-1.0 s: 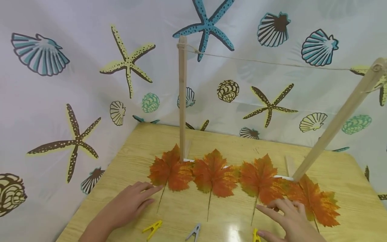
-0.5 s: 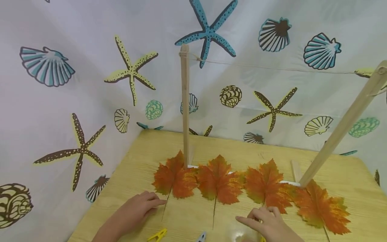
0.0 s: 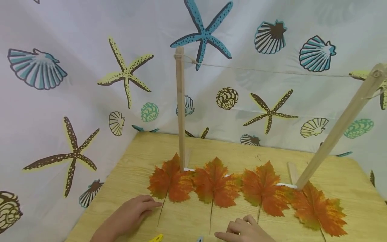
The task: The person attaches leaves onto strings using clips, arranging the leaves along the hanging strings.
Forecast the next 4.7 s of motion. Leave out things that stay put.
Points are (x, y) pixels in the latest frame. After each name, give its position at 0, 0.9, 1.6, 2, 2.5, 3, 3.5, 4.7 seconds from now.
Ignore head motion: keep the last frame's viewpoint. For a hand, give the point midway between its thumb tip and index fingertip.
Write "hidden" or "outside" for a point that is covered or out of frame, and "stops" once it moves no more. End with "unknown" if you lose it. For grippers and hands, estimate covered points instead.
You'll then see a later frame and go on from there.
yellow clothespin: (157, 239) (157, 239) (157, 239) outside (152, 241) outside (155, 241) (175, 232)
right hand: (206, 229) outside (146, 236) (137, 236) (133, 236) (131, 238) (139, 237) (157, 227)

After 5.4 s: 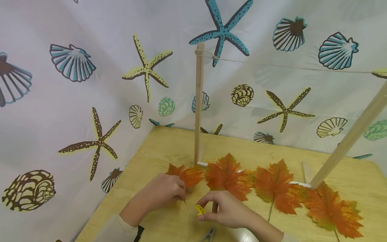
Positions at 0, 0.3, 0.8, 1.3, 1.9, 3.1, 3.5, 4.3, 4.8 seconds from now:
orange maple leaf: (186, 176) (184, 174) (177, 184) (181, 182) (190, 178) (205, 166) (206, 160) (210, 145) (214, 137)
yellow clothespin: (200, 210) (201, 206) (210, 197) (213, 183) (215, 167) (222, 136) (224, 126) (225, 102) (228, 87)
left hand: (175, 191) (180, 189) (186, 179) (189, 166) (191, 156) (201, 139) (203, 134) (209, 121) (211, 111)
right hand: (187, 203) (188, 200) (197, 191) (199, 178) (201, 163) (209, 134) (212, 124) (212, 101) (215, 86)

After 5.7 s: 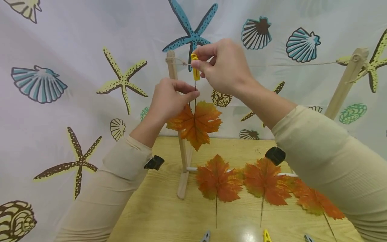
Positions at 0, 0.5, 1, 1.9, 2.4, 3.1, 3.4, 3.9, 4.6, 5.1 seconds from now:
orange maple leaf: (195, 123) (196, 118) (196, 117) (195, 113) (192, 120) (191, 121) stops
yellow clothespin: (195, 67) (192, 51) (193, 52) (194, 58) (193, 67) (192, 70) stops
left hand: (187, 96) (187, 90) (188, 88) (188, 86) (186, 89) (182, 96) (180, 98) (184, 107) (187, 118) (187, 124)
right hand: (183, 67) (180, 52) (181, 50) (181, 60) (183, 64) (190, 74) (193, 74) (194, 84) (194, 99) (191, 107)

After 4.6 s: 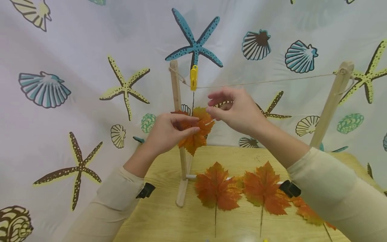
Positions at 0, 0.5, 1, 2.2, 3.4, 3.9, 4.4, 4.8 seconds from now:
left hand: (188, 125) (188, 130) (189, 137) (191, 146) (194, 161) (197, 167) (198, 173) (199, 177)
right hand: (195, 106) (193, 113) (192, 124) (194, 145) (194, 172) (196, 185) (195, 197) (196, 205)

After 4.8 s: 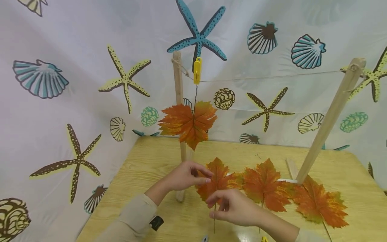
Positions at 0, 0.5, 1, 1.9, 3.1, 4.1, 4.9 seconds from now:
left hand: (200, 173) (202, 177) (203, 181) (207, 196) (207, 201) (211, 201) (215, 195)
right hand: (196, 201) (194, 215) (194, 219) (190, 229) (190, 235) (188, 232) (189, 229)

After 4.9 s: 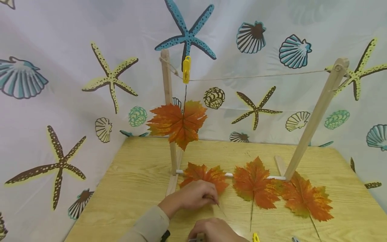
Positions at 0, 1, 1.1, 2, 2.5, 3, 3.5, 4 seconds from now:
orange maple leaf: (204, 179) (202, 175) (203, 174) (210, 186) (208, 183) (204, 178) (204, 174) (207, 167)
gray clothespin: (196, 239) (198, 232) (199, 231) (202, 214) (206, 204) (212, 183) (219, 160) (222, 143)
left hand: (206, 195) (214, 177) (214, 175) (209, 158) (205, 155) (204, 148) (204, 143) (204, 135)
right hand: (180, 230) (185, 221) (185, 220) (188, 202) (192, 191) (198, 173) (204, 152) (207, 136)

